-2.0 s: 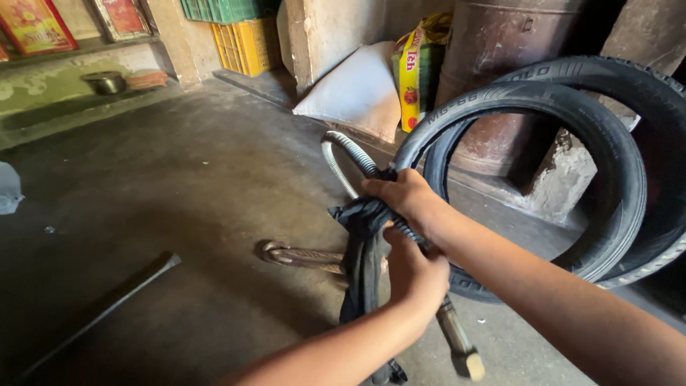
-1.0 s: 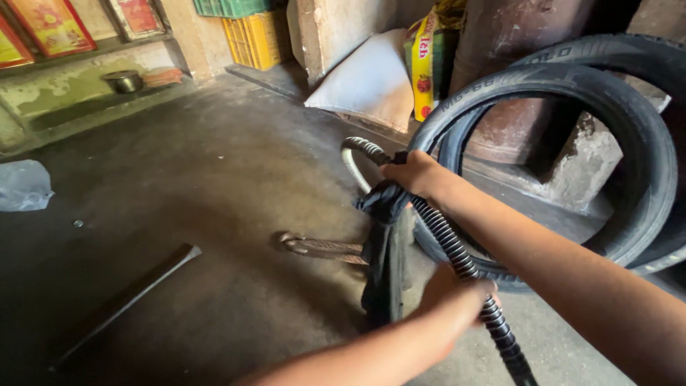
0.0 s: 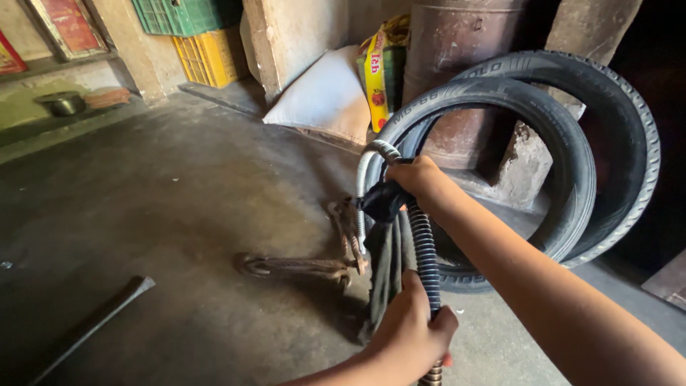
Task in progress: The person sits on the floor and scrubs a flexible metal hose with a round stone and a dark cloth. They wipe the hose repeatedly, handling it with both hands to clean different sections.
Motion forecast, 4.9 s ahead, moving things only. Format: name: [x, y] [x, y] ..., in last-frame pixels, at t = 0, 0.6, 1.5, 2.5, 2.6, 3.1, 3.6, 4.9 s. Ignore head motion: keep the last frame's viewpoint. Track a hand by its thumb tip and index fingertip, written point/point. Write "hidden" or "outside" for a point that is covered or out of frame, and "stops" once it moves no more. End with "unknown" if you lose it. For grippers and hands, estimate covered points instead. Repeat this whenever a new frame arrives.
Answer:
flexible metal hose with spring coil: [418, 220] [417, 218] [390, 215] [381, 217] [379, 218] [367, 227] [357, 212] [398, 187]
dark cloth: [386, 231] [379, 221] [375, 259] [369, 227] [368, 218] [364, 249] [364, 252] [377, 239]
left hand: [449, 314]/[418, 289] [454, 254]/[449, 281] [388, 143]/[376, 159] [380, 161]/[383, 166] [378, 159]/[383, 165] [357, 154]/[360, 165] [381, 138]/[386, 149] [380, 100]/[390, 115]
right hand: [387, 172]/[391, 178] [376, 166]/[383, 173] [361, 175]/[368, 180] [365, 182]/[380, 166] [363, 178]/[377, 163] [351, 207]/[362, 183] [343, 192]/[360, 165] [374, 164]/[376, 160]

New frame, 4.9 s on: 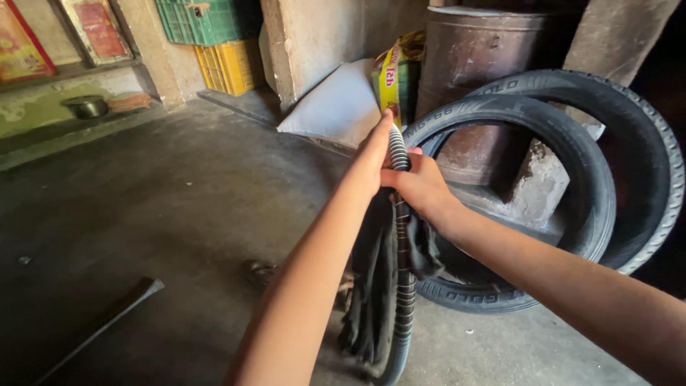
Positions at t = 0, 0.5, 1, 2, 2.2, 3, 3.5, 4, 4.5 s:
flexible metal hose with spring coil: [401, 198] [401, 140] [388, 171] [393, 139] [372, 172] [397, 171] [407, 187] [433, 164] [440, 186]
dark cloth: [377, 252] [382, 225] [383, 227] [381, 215] [374, 232] [362, 230] [377, 252] [392, 246] [349, 184]
left hand: [384, 108]/[396, 122] [401, 89]/[405, 89] [401, 117]/[406, 123] [416, 75]/[398, 78] [393, 104]/[380, 113] [374, 118]/[382, 137] [360, 119]/[381, 135] [369, 95]/[374, 111] [297, 100]/[315, 90]
right hand: [375, 175]/[378, 170] [379, 148]/[390, 123] [379, 157]/[374, 141] [382, 168]/[379, 100] [365, 190]/[353, 159] [393, 117]/[383, 124] [365, 118]/[379, 125] [387, 108]/[404, 110] [373, 141]/[381, 133]

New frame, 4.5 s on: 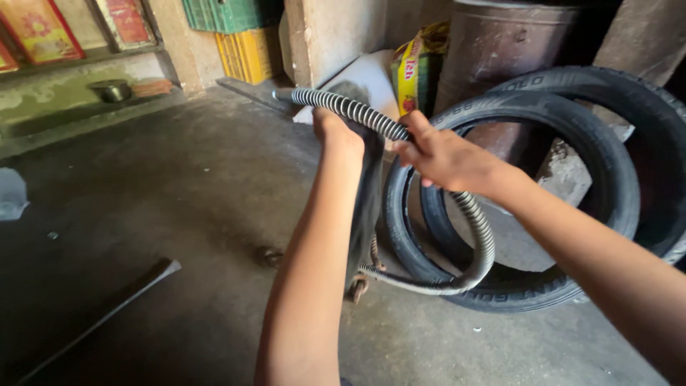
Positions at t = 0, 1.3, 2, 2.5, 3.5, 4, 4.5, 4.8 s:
flexible metal hose with spring coil: [461, 195] [465, 172] [258, 178] stops
dark cloth: [367, 188] [327, 277] [312, 249] [309, 237] [329, 288] [351, 251] [374, 293] [373, 300]
rusty twisted iron rod: [274, 258] [274, 258] [274, 258] [330, 261] [366, 307] [376, 322] [352, 296] [350, 309]
left hand: [320, 103]/[338, 94] [282, 209]/[292, 205] [273, 237]/[282, 235] [283, 235]/[293, 233] [307, 185]/[308, 198] [371, 182]/[364, 191] [407, 219]/[414, 225] [415, 221]/[422, 224]
right hand: [394, 147]/[403, 139] [402, 180]/[406, 180] [338, 205]/[338, 200] [354, 297]/[368, 303] [413, 295]/[421, 290] [436, 298]/[454, 282] [406, 267]/[415, 247] [411, 262]/[421, 243]

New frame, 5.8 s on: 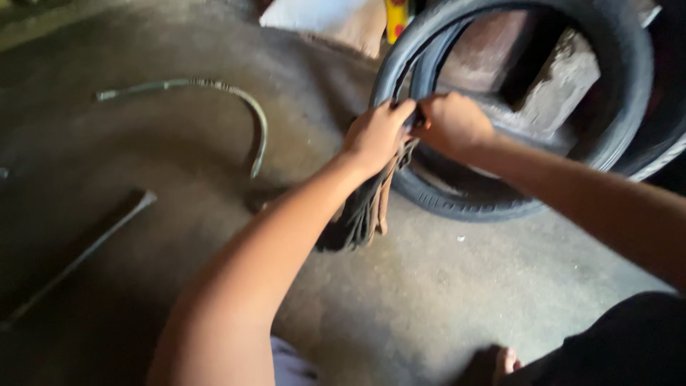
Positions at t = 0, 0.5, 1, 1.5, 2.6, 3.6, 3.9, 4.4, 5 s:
dark cloth: [362, 204] [369, 195] [373, 181] [416, 143] [410, 232] [413, 229] [410, 226] [399, 229] [395, 229]
rusty twisted iron rod: [386, 193] [394, 182] [403, 171] [409, 177] [433, 270] [423, 273] [425, 264] [425, 257] [429, 257]
left hand: [407, 127]/[411, 113] [411, 116]/[406, 107] [408, 117]/[412, 105] [425, 114]/[428, 96] [438, 226]/[433, 179] [437, 229]/[416, 188] [441, 228]/[425, 196] [431, 228]/[429, 180] [428, 222]/[434, 192]
right hand: [411, 134]/[426, 118] [419, 128]/[431, 122] [433, 124]/[416, 69] [419, 134]/[418, 93] [433, 198]/[407, 179] [434, 204]/[406, 183] [426, 203]/[414, 192] [421, 198]/[414, 176] [416, 178]/[411, 172]

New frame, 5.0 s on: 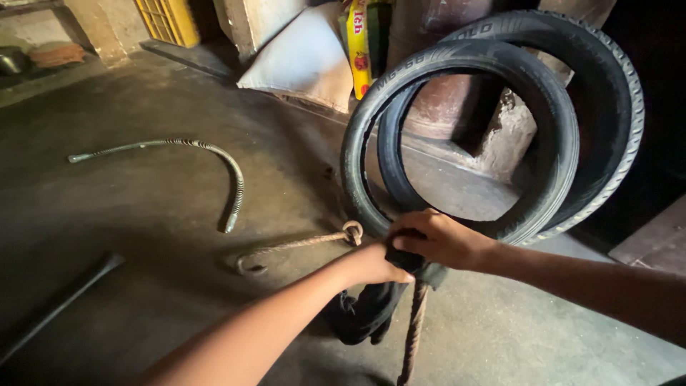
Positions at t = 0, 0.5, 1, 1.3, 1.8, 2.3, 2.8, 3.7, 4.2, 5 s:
dark cloth: [381, 292] [386, 286] [383, 283] [375, 280] [376, 284] [381, 285] [375, 281] stops
rusty twisted iron rod: [416, 322] [415, 318] [415, 312] [403, 312] [408, 312] [413, 323] [408, 317] [412, 312] [407, 313] [408, 307]
left hand: [412, 281]/[414, 249] [410, 273]/[393, 253] [394, 269]/[380, 245] [386, 252]/[364, 215] [393, 251]/[380, 222] [395, 247]/[392, 243] [396, 254]/[396, 235] [394, 233]/[379, 234] [397, 248]/[377, 240] [412, 260]/[388, 227]
right hand: [394, 242]/[390, 235] [406, 244]/[389, 238] [391, 226]/[378, 229] [390, 217]/[380, 220] [395, 258]/[375, 222] [404, 240]/[392, 230] [405, 269]/[379, 228] [397, 220]/[389, 210] [398, 255]/[382, 224] [413, 253]/[394, 224]

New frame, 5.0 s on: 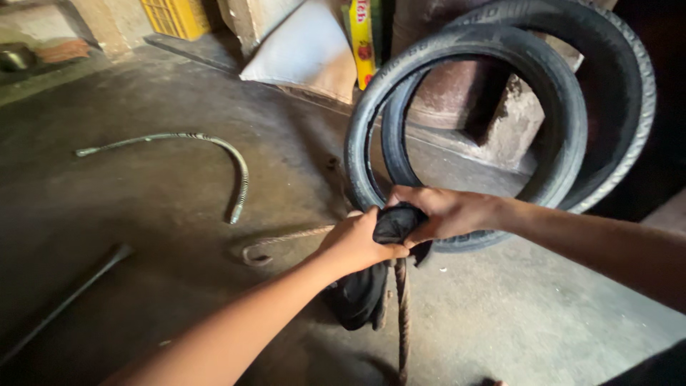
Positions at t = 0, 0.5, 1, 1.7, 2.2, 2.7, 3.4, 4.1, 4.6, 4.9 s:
left hand: [407, 254]/[386, 221] [399, 266]/[379, 230] [389, 269]/[386, 224] [399, 253]/[383, 232] [403, 251]/[403, 233] [400, 239]/[387, 222] [393, 237]/[388, 240] [404, 234]/[398, 231] [418, 249]/[410, 229] [401, 238]/[392, 223]
right hand: [408, 247]/[390, 218] [410, 249]/[394, 223] [412, 236]/[395, 224] [397, 238]/[391, 224] [398, 243]/[395, 230] [396, 237]/[384, 218] [404, 230]/[395, 223] [416, 226]/[405, 220] [423, 239]/[403, 219] [404, 228]/[402, 216]

